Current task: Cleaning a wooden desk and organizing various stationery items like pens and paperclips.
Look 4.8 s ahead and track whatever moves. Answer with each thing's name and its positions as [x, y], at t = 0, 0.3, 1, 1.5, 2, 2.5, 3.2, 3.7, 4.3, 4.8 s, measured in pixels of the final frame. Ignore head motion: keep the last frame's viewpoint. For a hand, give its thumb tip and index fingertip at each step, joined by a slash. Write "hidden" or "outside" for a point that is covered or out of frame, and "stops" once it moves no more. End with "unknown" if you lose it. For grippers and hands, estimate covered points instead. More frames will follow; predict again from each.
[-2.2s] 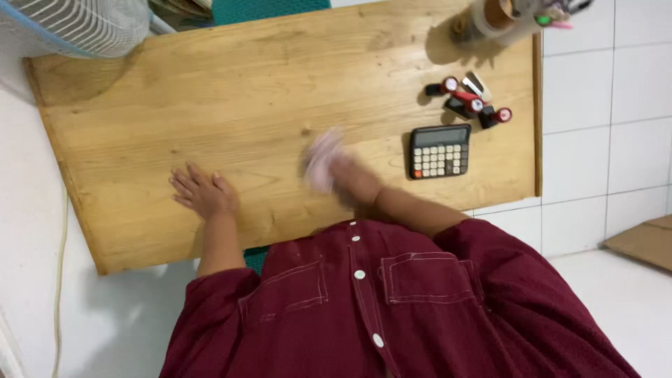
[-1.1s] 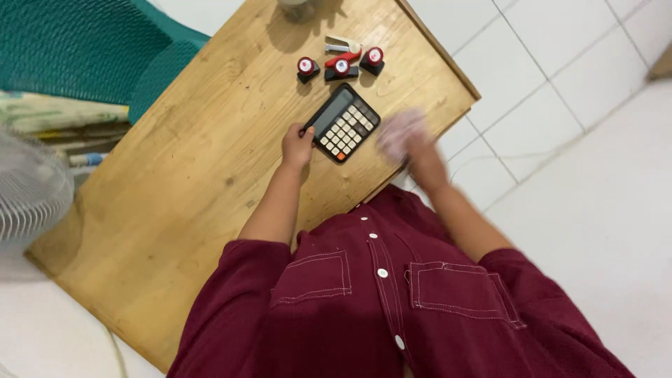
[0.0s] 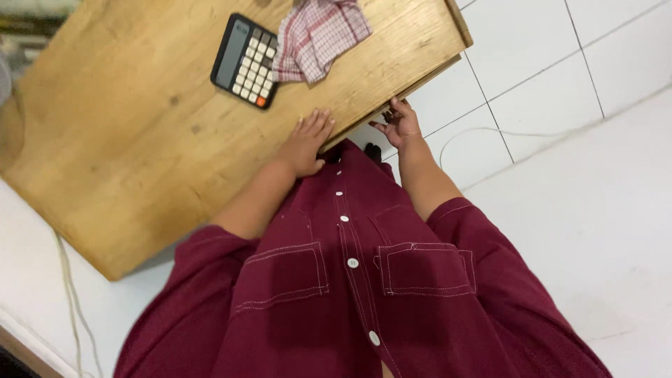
black calculator: [247, 61] [247, 61] [248, 62] [245, 62] [214, 111] [340, 155] [391, 125] [382, 119] [382, 119] [388, 126]
wooden desk drawer: [397, 101] [395, 109] [401, 124] [371, 140] [371, 140] [371, 140] [370, 146] [374, 136] [369, 149] [368, 150]
left hand: [322, 162]/[333, 120] [321, 158]/[331, 116] [299, 106]/[297, 96] [217, 71]/[216, 69] [189, 128]/[187, 123] [313, 142]/[315, 137] [363, 183]/[354, 165] [339, 180]/[339, 169] [342, 193]/[348, 178] [365, 187]/[356, 172]
right hand: [391, 96]/[397, 90] [396, 114]/[403, 103] [418, 140]/[416, 130] [449, 141]/[462, 127] [357, 101]/[360, 81] [393, 165]/[385, 152] [427, 120]/[433, 118] [394, 121]/[436, 112] [416, 139]/[444, 121] [412, 135]/[427, 106]

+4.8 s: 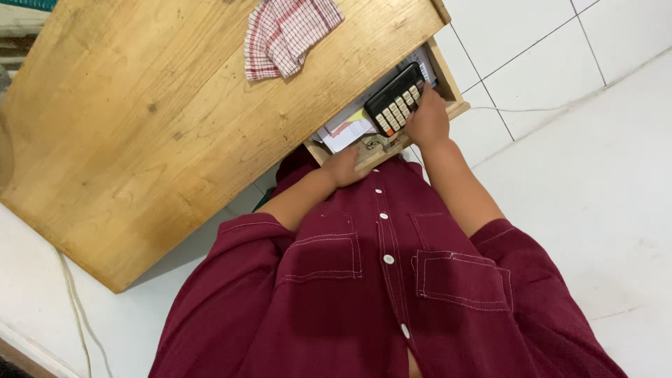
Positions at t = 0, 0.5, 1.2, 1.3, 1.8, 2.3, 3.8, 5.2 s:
black calculator: [397, 101] [406, 90] [382, 93] stops
wooden desk drawer: [386, 122] [371, 133] stops
red and black rubber stamp: outside outside outside outside [257, 51] [358, 135] [352, 142] hidden
red and black rubber stamp: outside outside outside outside [393, 32] [373, 125] stops
wide red and black rubber stamp: outside outside outside outside outside hidden [350, 17] hidden
left hand: [368, 168]/[357, 154] [393, 128]/[392, 119] outside outside [279, 67]/[272, 42] [356, 133]/[360, 122] [332, 22]/[350, 15] [359, 124]/[359, 112]
right hand: [413, 114]/[427, 83] [433, 92]/[443, 67] outside outside [403, 35]/[425, 7] [380, 134]/[377, 109] [348, 32]/[346, 3] [374, 80]/[369, 66]

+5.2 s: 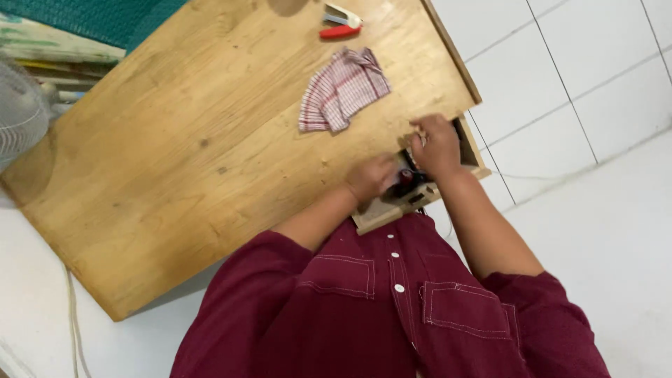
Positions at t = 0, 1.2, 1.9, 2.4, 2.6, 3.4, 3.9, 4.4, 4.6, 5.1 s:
red and white checkered cloth: [342, 89] [342, 89] [342, 89] [342, 89] [342, 89] [344, 106] [435, 15] [401, 48] [399, 140] [392, 150]
wooden desk drawer: [420, 183] [420, 183] [436, 172] [446, 150] [449, 148] hidden hidden hidden hidden hidden
small red stapler: [339, 33] [369, 215] [374, 199] hidden hidden hidden hidden hidden hidden hidden
roll of brown tape: hidden hidden hidden hidden hidden outside outside outside outside [253, 63]
left hand: [395, 172]/[396, 161] [367, 216]/[367, 209] [389, 191]/[356, 147] [370, 190]/[368, 149] [365, 166]/[370, 151] [330, 153]/[326, 143] [322, 164]/[303, 148] [345, 22]/outside [339, 14]/outside [283, 64]/[232, 60]
right hand: [414, 136]/[411, 124] [375, 212]/[369, 201] [424, 198]/[434, 183] [422, 162]/[421, 138] [426, 162]/[422, 135] [336, 108]/[341, 83] [384, 37]/outside [403, 72]/[385, 52] [403, 137]/[376, 123] [405, 153]/[380, 145]

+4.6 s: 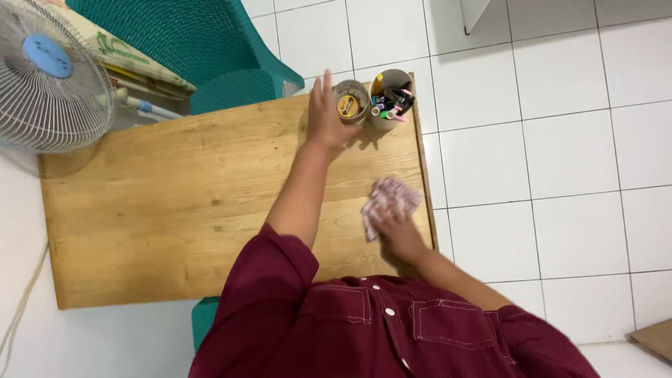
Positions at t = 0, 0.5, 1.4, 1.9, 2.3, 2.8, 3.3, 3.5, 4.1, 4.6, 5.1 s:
red and white checkered cloth: [390, 206] [380, 218] [353, 192] [313, 203] [358, 187] [339, 226] [317, 205] [271, 257] [318, 216] [245, 238] [306, 192]
roll of brown tape: [350, 100] [288, 137] [297, 139] stops
clear plastic jar with yellow label: [349, 107] [349, 107] [330, 183] [315, 218] [351, 223] [328, 205] [314, 195] [274, 209] [265, 228] [268, 225] [252, 218]
left hand: [363, 129]/[326, 68] [308, 147]/[272, 130] [317, 173]/[320, 153] [311, 182]/[322, 180] [376, 252]/[334, 195] [354, 222]/[327, 182] [330, 200]/[313, 161] [315, 214]/[288, 177] [289, 230]/[255, 210] [308, 233]/[290, 203] [299, 226]/[231, 195]
right hand: [383, 230]/[365, 211] [380, 245]/[361, 232] [353, 208]/[356, 175] [322, 220]/[300, 205] [352, 176]/[340, 170] [355, 200]/[339, 168] [329, 168]/[314, 133] [301, 238]/[292, 194] [332, 212]/[324, 185] [284, 221]/[258, 189] [315, 178]/[315, 175]

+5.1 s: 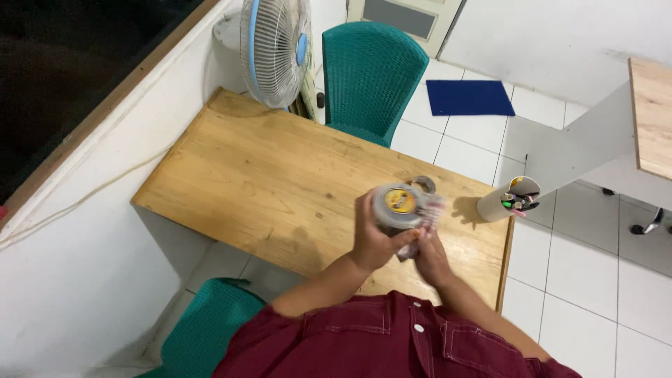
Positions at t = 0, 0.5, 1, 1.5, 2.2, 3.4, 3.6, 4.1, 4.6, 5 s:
red and white checkered cloth: [424, 223] [405, 235] [422, 204] [421, 292] [415, 256] [404, 263] [405, 271] [390, 274] [401, 257] [390, 246]
clear plastic jar with yellow label: [399, 210] [408, 217] [428, 233] [457, 245] hidden [425, 183] [420, 177] [411, 169] stops
white cylindrical pen holder: [508, 200] [508, 200] [508, 200] [508, 200] [508, 200] [508, 200] [508, 200] [466, 191] [414, 233] [381, 217]
left hand: [423, 236]/[386, 190] [422, 237]/[418, 198] [437, 241]/[429, 207] [456, 274]/[439, 214] [474, 275]/[471, 243] [429, 208]/[406, 178] [418, 199]/[401, 169] [447, 234]/[433, 196] [398, 264]/[403, 227] [379, 251]/[372, 219]
right hand: [421, 223]/[415, 224] [392, 261]/[389, 235] [432, 224]/[422, 204] [451, 250]/[436, 253] [430, 266]/[432, 242] [427, 250]/[423, 251] [417, 265]/[422, 254] [404, 273]/[409, 255] [414, 248]/[405, 252] [393, 238]/[392, 235]

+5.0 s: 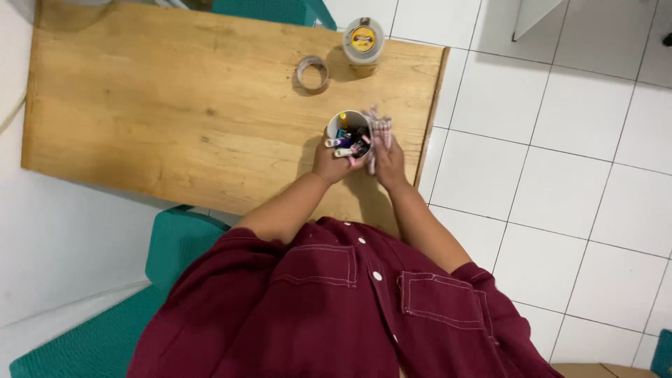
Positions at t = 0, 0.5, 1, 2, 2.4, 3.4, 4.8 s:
red and white checkered cloth: [380, 134] [438, 140] stops
white cylindrical pen holder: [350, 135] [358, 134] [378, 134] [405, 136] stops
purple pen: hidden hidden hidden [331, 127] [344, 131] [343, 145] [343, 145]
white marker with black cap: hidden hidden hidden [341, 122] [371, 144] stops
pink and black pens: hidden hidden hidden hidden hidden [326, 132] [342, 137]
yellow pen: [343, 120] [343, 120] [343, 120] [343, 120] [343, 120] [392, 152] [346, 175]
left hand: [362, 162]/[346, 125] [353, 164]/[339, 123] [357, 155]/[368, 144] [338, 145]/[325, 136] [353, 145]/[350, 126] [329, 146]/[319, 132] [339, 185]/[350, 169]
right hand: [376, 141]/[375, 137] [374, 172]/[368, 139] [385, 150]/[382, 145] [391, 159]/[398, 134] [398, 141]/[401, 133] [384, 164]/[400, 151] [351, 183]/[348, 170]

